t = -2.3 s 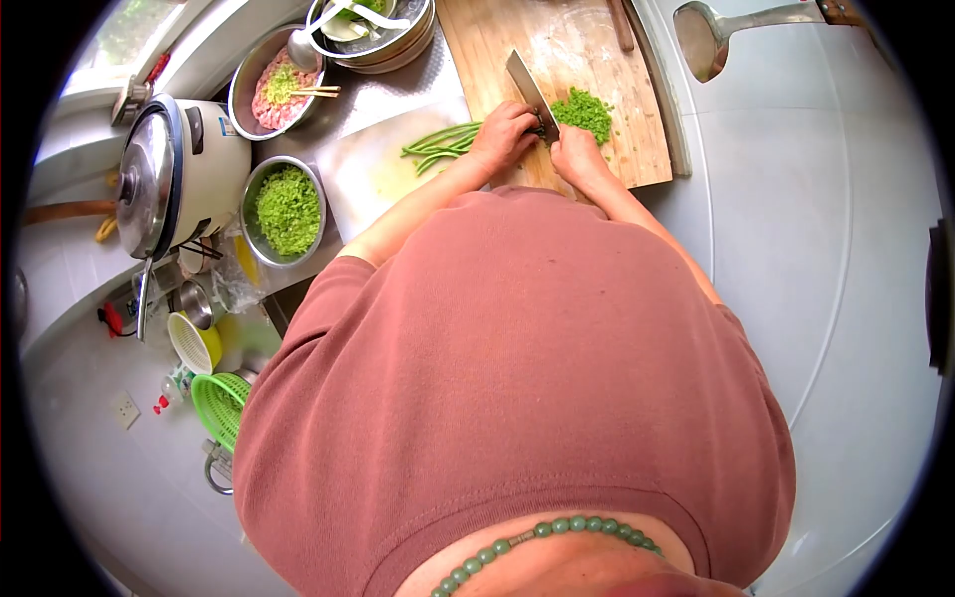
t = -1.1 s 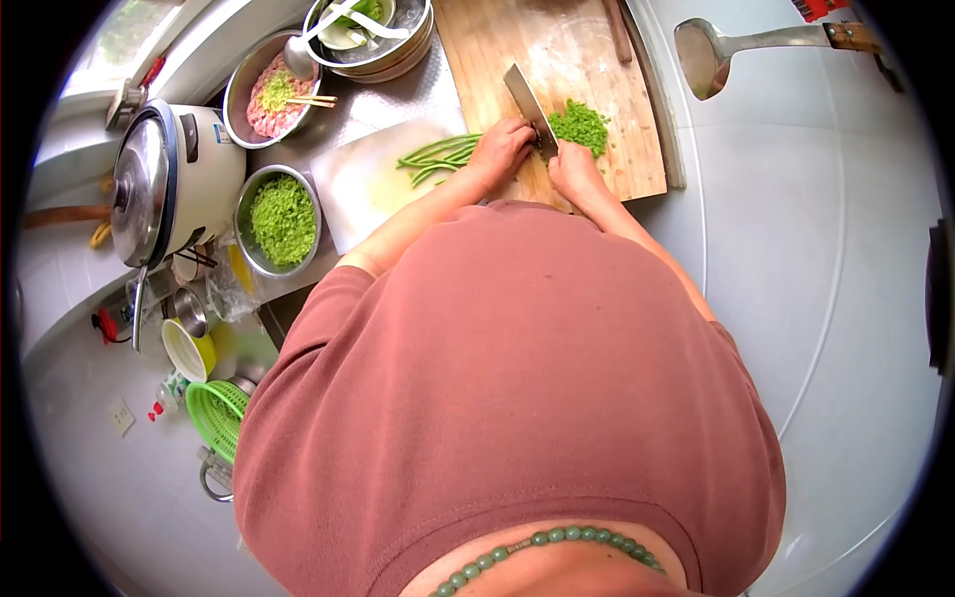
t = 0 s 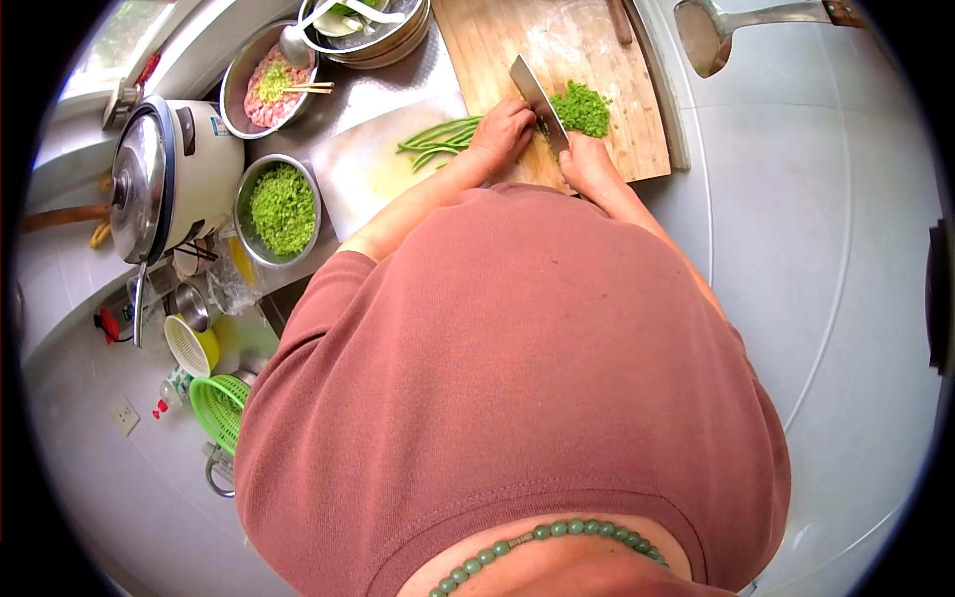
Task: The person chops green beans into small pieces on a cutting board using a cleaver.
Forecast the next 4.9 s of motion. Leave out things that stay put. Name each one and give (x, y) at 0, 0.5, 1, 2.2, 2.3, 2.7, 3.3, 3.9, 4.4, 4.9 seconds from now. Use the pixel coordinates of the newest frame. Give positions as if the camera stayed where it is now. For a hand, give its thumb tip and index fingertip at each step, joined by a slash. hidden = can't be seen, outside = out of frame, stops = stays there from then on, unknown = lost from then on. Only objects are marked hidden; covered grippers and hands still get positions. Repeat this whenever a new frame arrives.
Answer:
right hand: (562, 152)/(562, 152) (553, 141)/(553, 140) (554, 140)/(554, 140) (551, 136)/(551, 135) (551, 137)/(552, 136) (555, 138)/(554, 136) (561, 152)/(560, 153) (552, 138)/(553, 138) (555, 138)/(554, 139) (569, 155)/(568, 159)

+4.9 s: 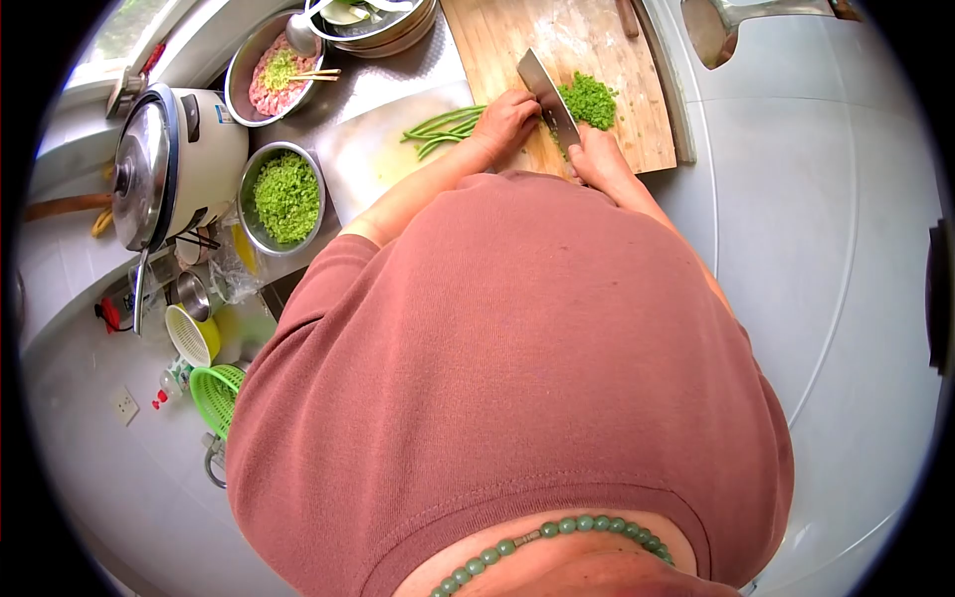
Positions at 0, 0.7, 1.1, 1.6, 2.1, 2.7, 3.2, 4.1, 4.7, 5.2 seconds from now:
steel cleaver with wooden handle: (554, 106) (540, 88) (545, 93) (547, 101) (537, 88) (544, 93) (549, 105) (535, 87) (550, 104) (539, 93)
right hand: (575, 145)/(575, 148) (556, 127)/(556, 127) (564, 133)/(560, 128) (567, 140)/(566, 143) (553, 129)/(555, 128) (565, 132)/(561, 132) (569, 148)/(569, 147) (552, 124)/(554, 124) (573, 145)/(569, 147) (557, 131)/(557, 132)

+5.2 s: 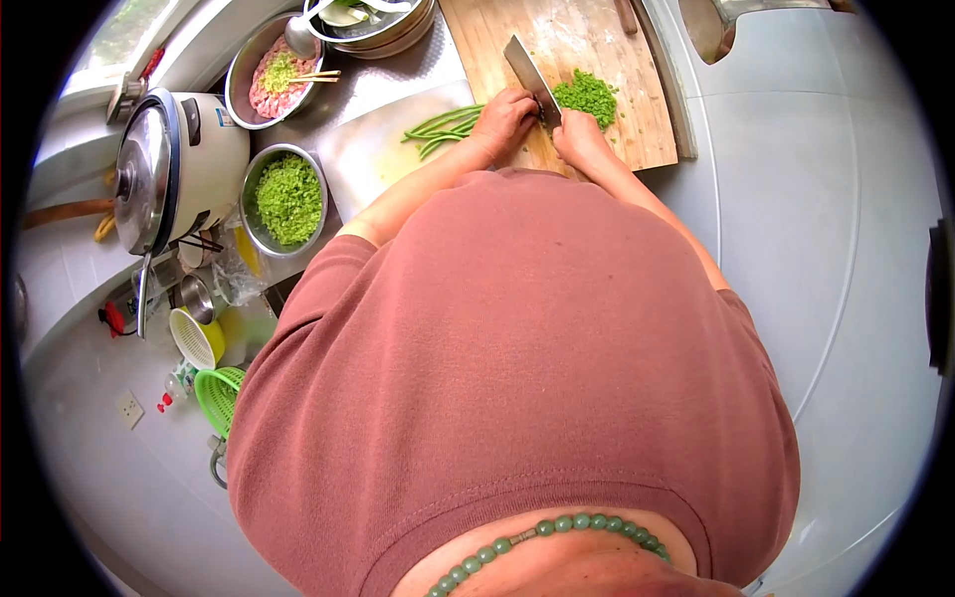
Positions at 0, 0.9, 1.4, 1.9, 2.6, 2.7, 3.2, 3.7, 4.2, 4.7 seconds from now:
steel cleaver with wooden handle: (539, 91) (563, 93) (565, 111) (561, 105) (555, 97) stops
bunch of long green beans: (460, 124) (460, 122) (466, 123) (475, 119) (482, 116) (479, 114) (474, 113) (483, 106) (473, 110) (472, 115)
right hand: (558, 129)/(558, 130) (577, 126)/(598, 113) (591, 128)/(604, 114) (598, 234)/(595, 224) (504, 306)/(506, 294) (503, 302)/(506, 291) (514, 240)/(520, 232) (557, 222)/(563, 215) (569, 223)/(574, 216) unknown

